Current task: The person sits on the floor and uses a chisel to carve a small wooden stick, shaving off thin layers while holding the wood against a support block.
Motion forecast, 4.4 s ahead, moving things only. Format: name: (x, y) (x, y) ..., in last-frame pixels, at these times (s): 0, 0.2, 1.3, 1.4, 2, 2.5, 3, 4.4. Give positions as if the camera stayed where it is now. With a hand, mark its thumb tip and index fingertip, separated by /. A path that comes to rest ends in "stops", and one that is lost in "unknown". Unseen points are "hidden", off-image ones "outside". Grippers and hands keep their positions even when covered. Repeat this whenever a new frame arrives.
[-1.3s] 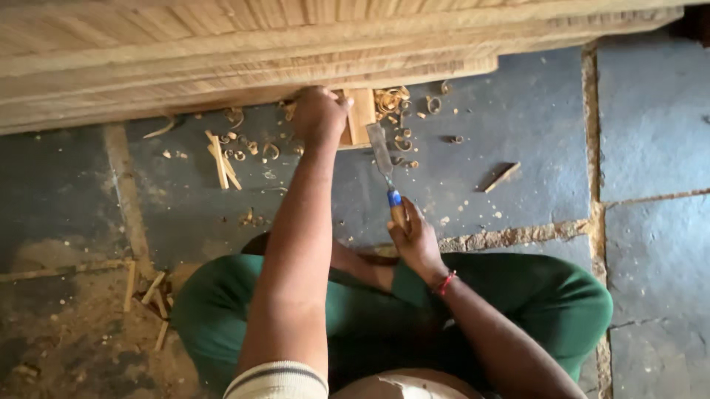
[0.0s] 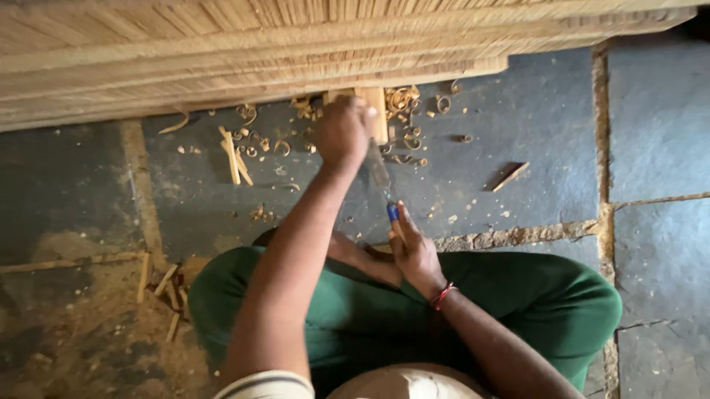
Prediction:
chisel with blue-collared wooden handle: (388, 196) (388, 204) (374, 159) (374, 161) (379, 145) (429, 167) (393, 193) (381, 161)
left hand: (369, 111)/(362, 117) (396, 194)/(382, 159) (385, 161)/(379, 130) (385, 155)/(379, 123) (368, 114)/(362, 93) (370, 112)/(362, 112) (369, 112)/(352, 113) (391, 158)/(380, 124)
right hand: (392, 235)/(402, 202) (391, 235)/(400, 201) (375, 195)/(387, 164) (373, 191)/(386, 160) (376, 180)/(389, 152) (423, 206)/(436, 179) (396, 234)/(407, 198) (378, 197)/(390, 161)

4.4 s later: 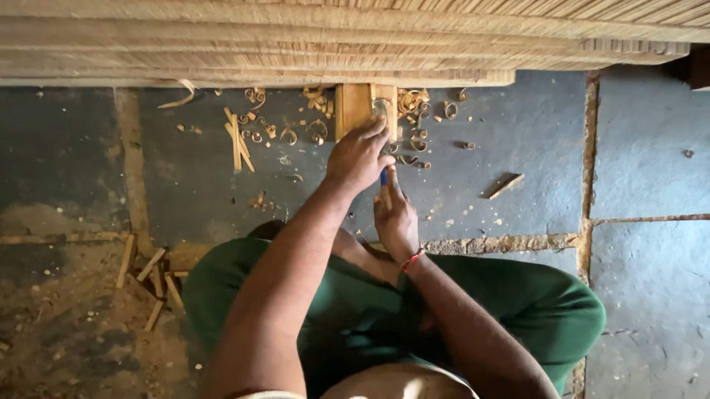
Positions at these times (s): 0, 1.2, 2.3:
chisel with blue-collared wooden handle: (384, 164) (435, 177) (450, 178)
small thin wooden stick: (373, 102) (389, 119) (331, 183)
left hand: (393, 162)/(385, 126) (396, 121)/(387, 113) (325, 190)/(320, 153)
right hand: (378, 200)/(395, 165) (421, 215)/(441, 186) (427, 215)/(446, 186)

